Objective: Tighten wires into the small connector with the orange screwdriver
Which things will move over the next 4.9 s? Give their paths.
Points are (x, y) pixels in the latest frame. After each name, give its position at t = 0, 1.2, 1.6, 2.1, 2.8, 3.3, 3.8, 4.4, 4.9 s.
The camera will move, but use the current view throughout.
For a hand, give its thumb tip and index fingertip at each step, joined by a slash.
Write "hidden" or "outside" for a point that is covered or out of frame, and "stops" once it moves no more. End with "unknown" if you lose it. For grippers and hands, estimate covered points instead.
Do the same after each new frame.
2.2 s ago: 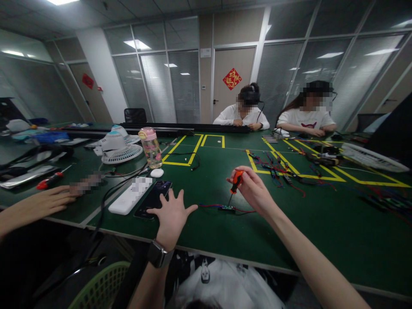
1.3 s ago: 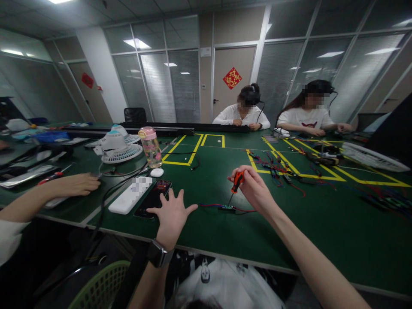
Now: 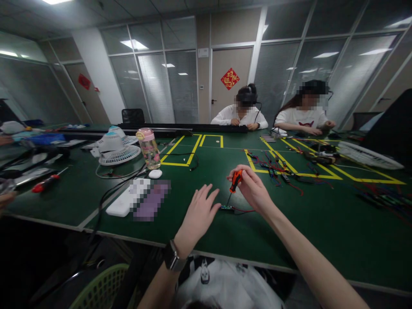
small connector with wires: (227, 209) (227, 209) (227, 209) (227, 209) (234, 197) (234, 198) stops
left hand: (217, 204)/(218, 191) (175, 185)/(168, 178) (167, 187)/(161, 184) (189, 188)/(186, 175) (229, 200)/(229, 199) stops
right hand: (241, 172)/(236, 171) (239, 172)/(234, 170) (240, 171)/(235, 169) (237, 173)/(233, 171) (237, 170)/(232, 169) (238, 167)/(234, 167) (240, 166)/(232, 164) (241, 165)/(234, 164) (237, 168)/(233, 168)

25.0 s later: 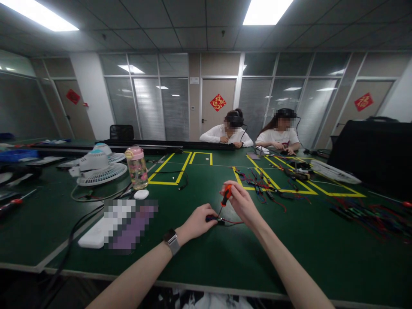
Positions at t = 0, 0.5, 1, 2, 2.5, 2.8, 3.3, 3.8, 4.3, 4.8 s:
orange and black screwdriver: (225, 198) (227, 198) (227, 198) (224, 199) (222, 196) (222, 196) (218, 208) (219, 194) stops
left hand: (218, 221)/(220, 220) (217, 221)/(220, 221) (217, 222)/(219, 221) (217, 222)/(220, 220) (218, 222)/(220, 221) (215, 216)/(217, 211) (223, 186)/(235, 179) (229, 183)/(230, 183) (224, 185)/(230, 179) (220, 183)/(229, 177)
right hand: (230, 187)/(225, 185) (233, 185)/(228, 184) (234, 185)/(229, 184) (227, 191)/(224, 188) (228, 187)/(220, 186) (228, 186)/(218, 190) (221, 185)/(216, 197) (224, 189)/(218, 189) (216, 198)/(217, 196) (218, 227)/(217, 220)

